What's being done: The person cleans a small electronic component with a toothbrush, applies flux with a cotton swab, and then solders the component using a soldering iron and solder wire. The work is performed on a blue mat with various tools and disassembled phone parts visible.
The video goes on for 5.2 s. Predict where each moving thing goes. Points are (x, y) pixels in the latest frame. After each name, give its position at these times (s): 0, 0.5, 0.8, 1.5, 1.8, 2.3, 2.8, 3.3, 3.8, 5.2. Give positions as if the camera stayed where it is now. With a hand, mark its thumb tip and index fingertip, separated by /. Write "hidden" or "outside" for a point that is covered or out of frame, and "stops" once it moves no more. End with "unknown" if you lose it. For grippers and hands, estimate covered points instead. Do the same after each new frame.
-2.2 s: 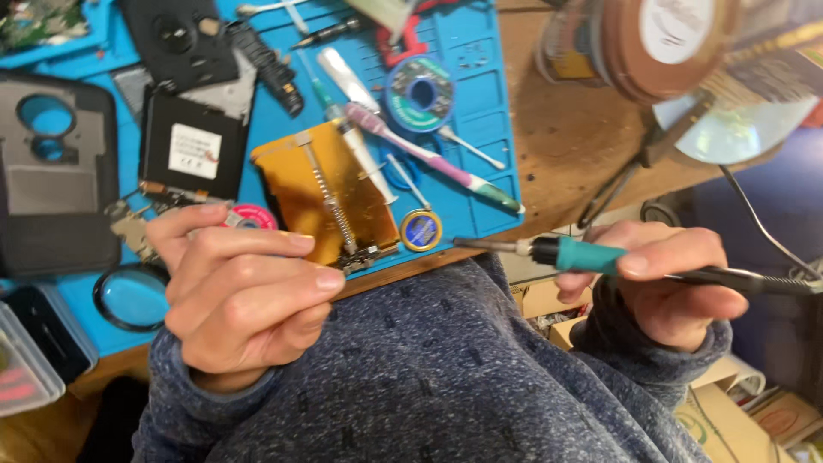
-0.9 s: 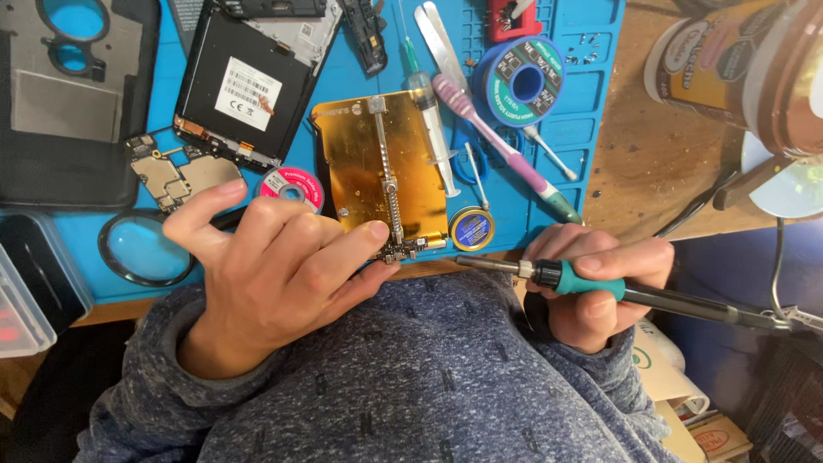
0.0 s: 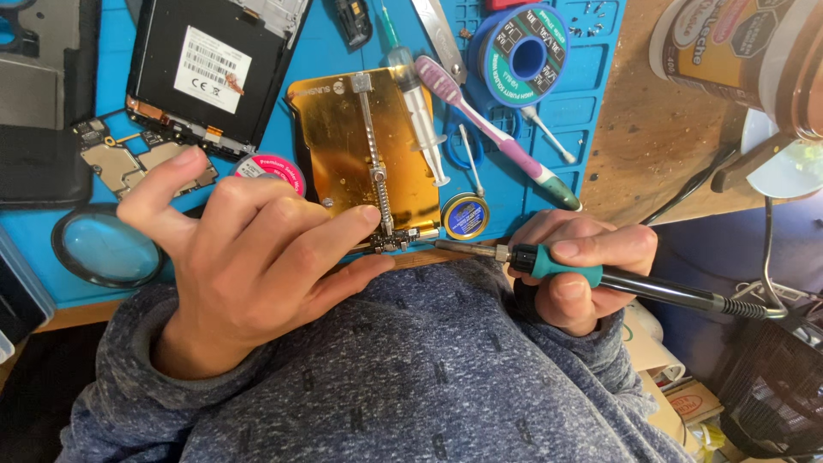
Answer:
left hand: (399, 255)/(368, 210) (401, 255)/(369, 212) (399, 255)/(369, 212) (404, 281)/(364, 220) (384, 303)/(358, 238) (360, 305)/(324, 266) (355, 297)/(327, 256) (353, 282)/(328, 256) (354, 279)/(324, 256) (342, 254)/(318, 260)

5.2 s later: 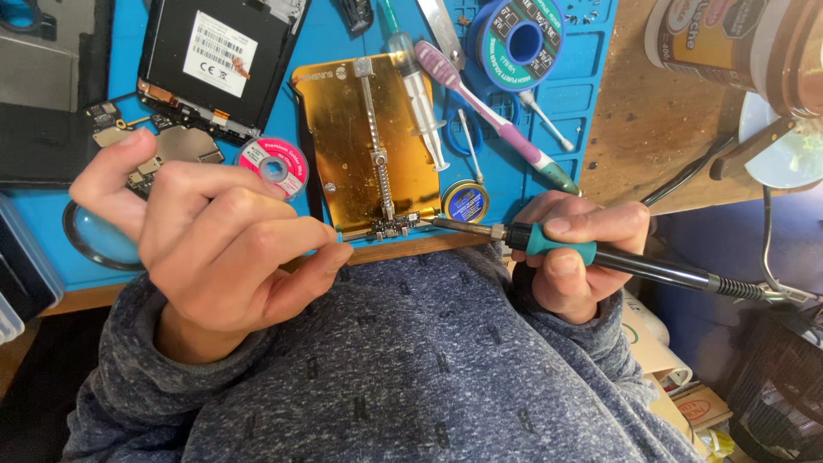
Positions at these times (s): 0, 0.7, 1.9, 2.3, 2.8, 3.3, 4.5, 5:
pink desoldering wick spool: (273, 167) (273, 167) (273, 167) (273, 167) (273, 167) (273, 177) (250, 174) (235, 176)
black curved tweezers: (311, 170) (311, 170) (311, 170) (311, 170) (311, 170) (311, 170) (296, 140) (273, 174)
left hand: (346, 233)/(322, 240) (361, 232)/(323, 233) (338, 211)/(321, 224) (314, 179)/(297, 163) (324, 186)/(282, 139) (315, 147)/(270, 160) (263, 121)/(244, 151) (252, 145)/(234, 170)

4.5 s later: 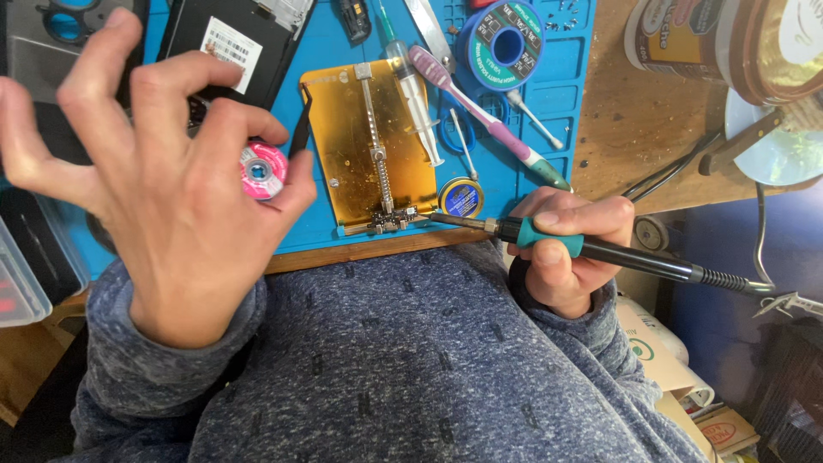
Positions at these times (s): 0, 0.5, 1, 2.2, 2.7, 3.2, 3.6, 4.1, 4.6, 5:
pink desoldering wick spool: (259, 171) (245, 172) hidden (220, 159) stops
black curved tweezers: (300, 136) (278, 166) (273, 159) (406, 217) (407, 217) (407, 217) (397, 217) (387, 216) stops
left hand: (272, 124)/(253, 149) (261, 145)/(244, 166) (254, 130)/(256, 176) (391, 223)/(391, 211) (389, 226)/(390, 210) (388, 222)/(386, 212) (387, 217)/(384, 209) (378, 208)/(379, 207) (375, 202)/(378, 203) (374, 201)/(376, 203)

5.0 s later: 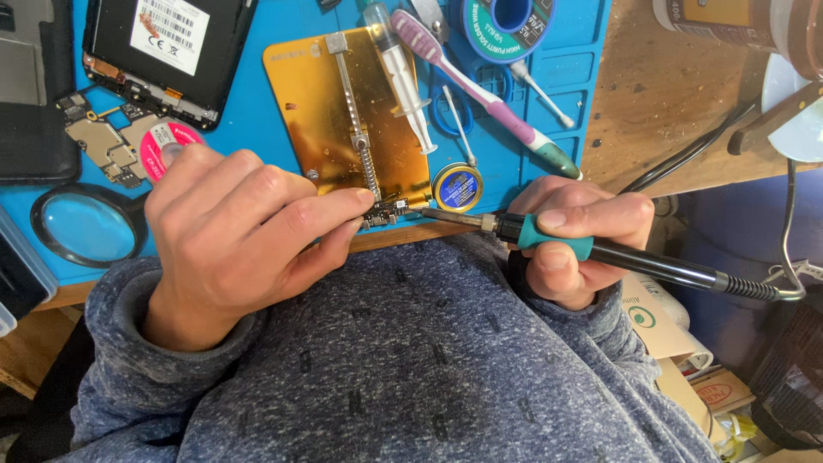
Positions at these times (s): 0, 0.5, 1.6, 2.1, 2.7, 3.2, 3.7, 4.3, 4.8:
black curved tweezers: (364, 217) (371, 220) (374, 220) (385, 221) stops
left hand: (358, 196)/(361, 197) (361, 202)/(360, 202) (363, 205)/(360, 204) (370, 217)/(366, 207) stops

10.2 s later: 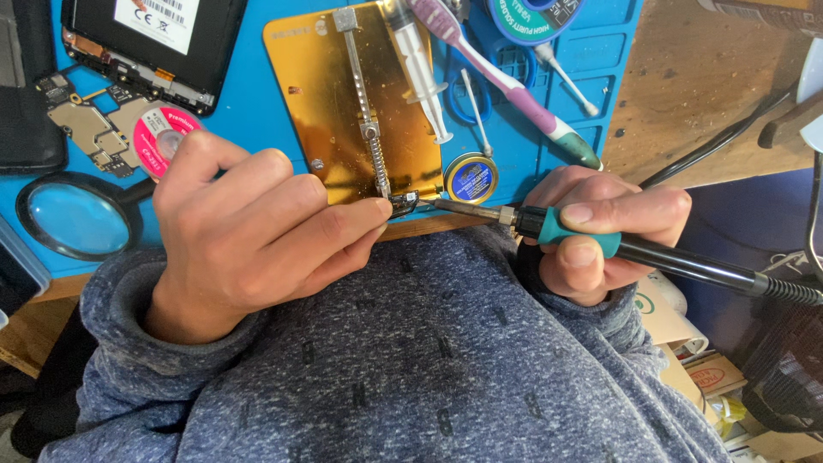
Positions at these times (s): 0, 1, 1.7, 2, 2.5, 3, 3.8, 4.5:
black curved tweezers: (392, 216) (392, 217) (393, 217) (393, 218) (392, 218) (387, 220) (373, 210) (372, 209)
left hand: (378, 208)/(372, 203) (377, 207)/(371, 204) (378, 209)/(370, 205) (375, 204)/(369, 207) (369, 205)/(369, 206) (371, 212)/(369, 202) (355, 188)/(368, 190) (356, 191)/(364, 189)

